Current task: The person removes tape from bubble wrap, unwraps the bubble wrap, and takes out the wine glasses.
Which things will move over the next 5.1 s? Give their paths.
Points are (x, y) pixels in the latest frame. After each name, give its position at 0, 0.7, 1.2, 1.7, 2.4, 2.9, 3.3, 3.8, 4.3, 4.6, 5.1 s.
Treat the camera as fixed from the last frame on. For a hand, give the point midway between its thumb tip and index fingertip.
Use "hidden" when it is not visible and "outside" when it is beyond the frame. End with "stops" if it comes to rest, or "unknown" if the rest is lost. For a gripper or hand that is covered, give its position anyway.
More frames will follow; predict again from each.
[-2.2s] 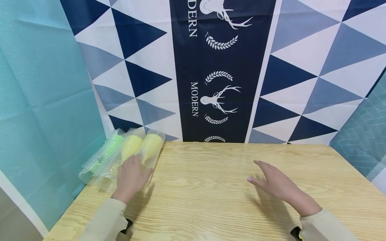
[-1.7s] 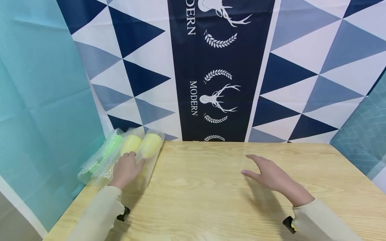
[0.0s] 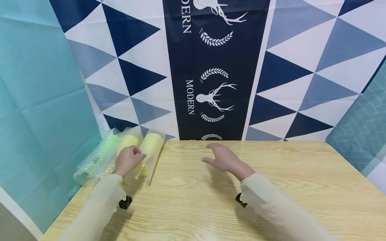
yellow plastic wine glass: (149, 151) (151, 152) (157, 154) (165, 157) (180, 162) (188, 163) (193, 166) (193, 166) (196, 167) (201, 167) (204, 168)
clear bubble wrap sheet: (147, 157) (149, 158) (154, 160) (163, 163) (179, 167) (186, 170) (192, 173) (192, 174) (195, 175) (200, 175) (203, 176)
left hand: (149, 156) (150, 156) (156, 158) (167, 162) (183, 167) (190, 169) (197, 172) (198, 170) (202, 175) (207, 176) (208, 175)

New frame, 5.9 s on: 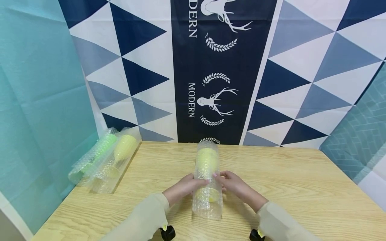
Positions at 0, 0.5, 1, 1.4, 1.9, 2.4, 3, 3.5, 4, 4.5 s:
yellow plastic wine glass: (207, 171) (210, 171) (214, 171) stops
clear bubble wrap sheet: (207, 181) (210, 180) (216, 181) (215, 181) (214, 181) (216, 182) stops
right hand: (222, 175) (224, 175) (230, 176) (231, 176) (230, 176) (231, 165) (221, 154) (215, 151) stops

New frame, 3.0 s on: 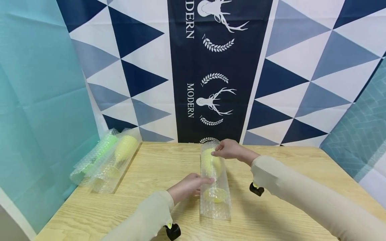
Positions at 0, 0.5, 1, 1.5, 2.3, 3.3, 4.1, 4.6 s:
right hand: (220, 153) (214, 151) (211, 152) (213, 153) (214, 152) (221, 150) (223, 151) (224, 151)

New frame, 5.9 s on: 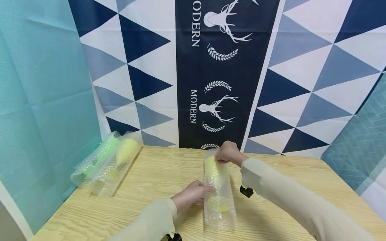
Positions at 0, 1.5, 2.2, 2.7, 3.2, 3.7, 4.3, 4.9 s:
clear bubble wrap sheet: (218, 190) (219, 191) (231, 194) stops
small piece of clear tape: (217, 161) (225, 157) (247, 165) (255, 174) (258, 179) hidden hidden (255, 179)
right hand: (228, 158) (232, 157) (253, 165) (262, 174) (266, 179) (259, 174) (245, 183) (247, 196)

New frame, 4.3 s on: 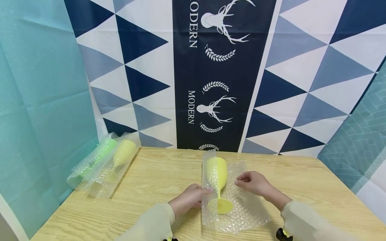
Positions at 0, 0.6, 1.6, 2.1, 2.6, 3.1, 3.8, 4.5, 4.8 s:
clear bubble wrap sheet: (231, 194) (229, 194) (228, 195) (227, 194) (227, 194) (226, 194) (222, 194) (219, 193) (218, 191)
left hand: (216, 191) (214, 191) (212, 191) (210, 188) (211, 181) (222, 184) (218, 202) (212, 208) (205, 206)
right hand: (244, 183) (245, 196) (245, 214) (245, 213) (244, 214) (244, 215) (245, 215) (245, 214) (245, 210)

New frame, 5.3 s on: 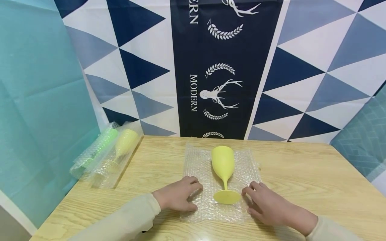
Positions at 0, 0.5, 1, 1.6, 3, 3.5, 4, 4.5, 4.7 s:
right hand: (250, 203) (251, 203) (253, 198) (244, 170) (235, 152) (231, 152) (225, 152) stops

